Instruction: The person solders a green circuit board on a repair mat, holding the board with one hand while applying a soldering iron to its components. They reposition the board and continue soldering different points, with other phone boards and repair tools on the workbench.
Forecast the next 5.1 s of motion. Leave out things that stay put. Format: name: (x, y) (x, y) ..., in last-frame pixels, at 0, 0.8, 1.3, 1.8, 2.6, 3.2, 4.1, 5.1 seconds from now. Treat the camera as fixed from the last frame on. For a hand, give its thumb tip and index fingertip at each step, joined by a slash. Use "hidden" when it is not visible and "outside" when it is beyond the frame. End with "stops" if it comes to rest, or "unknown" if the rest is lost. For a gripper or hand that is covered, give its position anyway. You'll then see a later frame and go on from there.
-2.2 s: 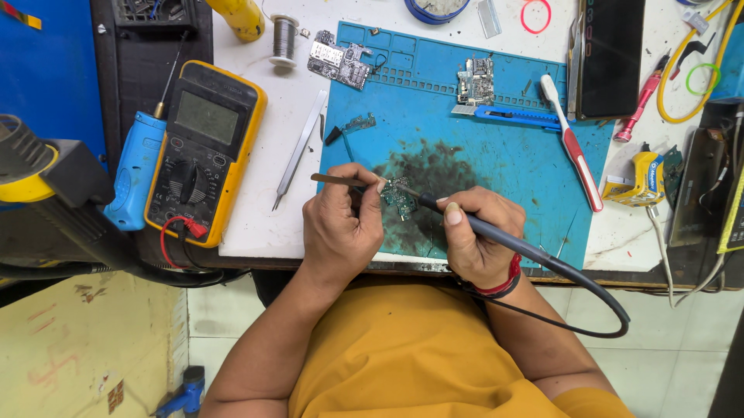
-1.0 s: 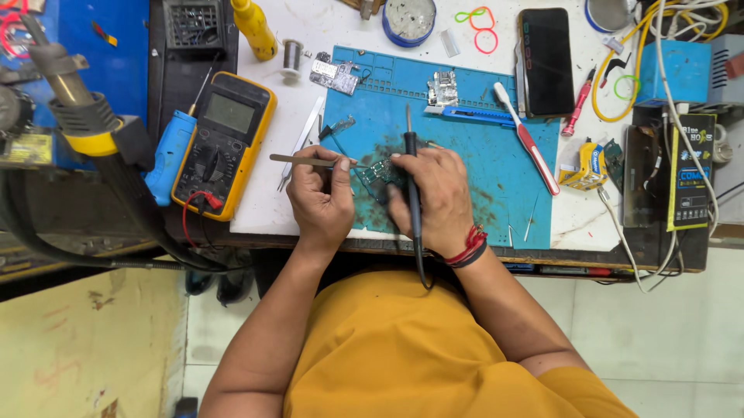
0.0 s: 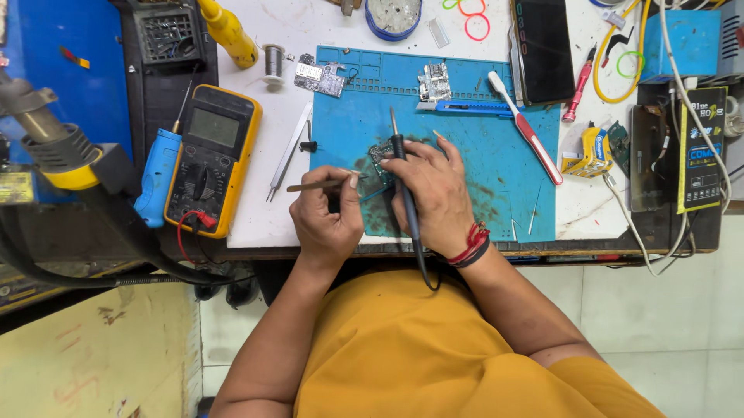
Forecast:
dark grey soldering iron: (407, 192) (453, 216) (444, 213) (447, 212) (443, 215) (410, 187) (417, 202) (436, 213)
dark metal tweezers: (325, 183) (341, 186) (341, 188) (341, 187) (341, 188) (313, 189) (300, 190) (327, 180)
left hand: (353, 177)/(342, 174) (367, 176)/(360, 178) (368, 178)/(359, 179) (368, 178)/(361, 178) (367, 178)/(360, 178) (344, 177)/(332, 174) (334, 177)/(320, 173) (353, 173)/(342, 169)
right hand: (401, 190)/(389, 162) (418, 188)/(421, 189) (414, 188)/(418, 188) (413, 188)/(418, 188) (411, 190)/(415, 189) (379, 191)/(395, 155) (397, 183)/(399, 163) (393, 195)/(400, 187)

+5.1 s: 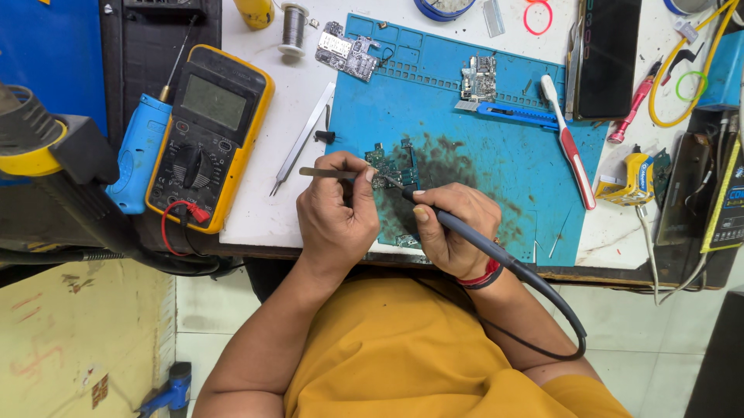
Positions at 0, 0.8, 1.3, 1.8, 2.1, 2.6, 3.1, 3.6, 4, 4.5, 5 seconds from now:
dark grey soldering iron: (460, 229) (461, 228) (461, 228) (432, 196) (428, 197) (449, 208) (458, 236) stops
right hand: (414, 202)/(423, 194) (418, 201)/(424, 194) (419, 201)/(423, 195) (415, 186)/(424, 159) (422, 179)/(417, 159) (424, 188)/(440, 174) (426, 213)/(432, 208) stops

